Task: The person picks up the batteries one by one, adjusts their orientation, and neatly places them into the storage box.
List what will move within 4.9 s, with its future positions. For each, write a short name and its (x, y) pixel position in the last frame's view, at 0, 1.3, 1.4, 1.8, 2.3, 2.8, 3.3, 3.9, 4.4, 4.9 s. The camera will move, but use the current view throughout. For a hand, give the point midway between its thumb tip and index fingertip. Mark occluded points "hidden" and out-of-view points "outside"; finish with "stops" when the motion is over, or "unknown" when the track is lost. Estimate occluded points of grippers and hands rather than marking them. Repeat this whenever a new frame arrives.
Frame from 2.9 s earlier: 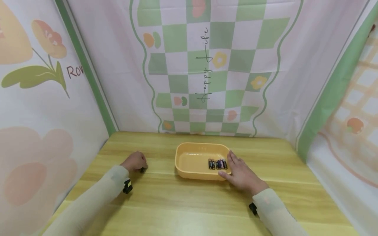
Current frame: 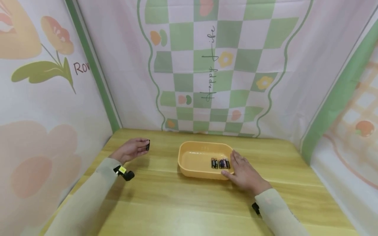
small black battery: (148, 146) (165, 137) (166, 136) (172, 134) (178, 134) (186, 136) (189, 139) (194, 146) (197, 149) (201, 152)
left hand: (157, 142) (174, 134) (176, 133) (182, 130) (188, 131) (195, 133) (199, 136) (204, 142) (207, 146) (210, 148)

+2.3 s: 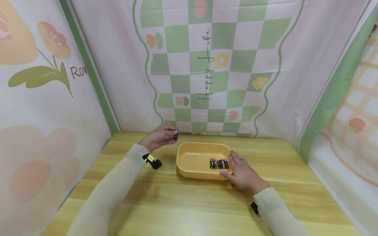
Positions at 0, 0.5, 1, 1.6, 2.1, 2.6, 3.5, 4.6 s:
small black battery: (176, 135) (183, 137) (187, 140) (192, 147) (195, 150) (199, 153) (203, 158) (210, 165)
left hand: (186, 132) (193, 134) (196, 137) (202, 143) (205, 147) (208, 149) (213, 155) (218, 163)

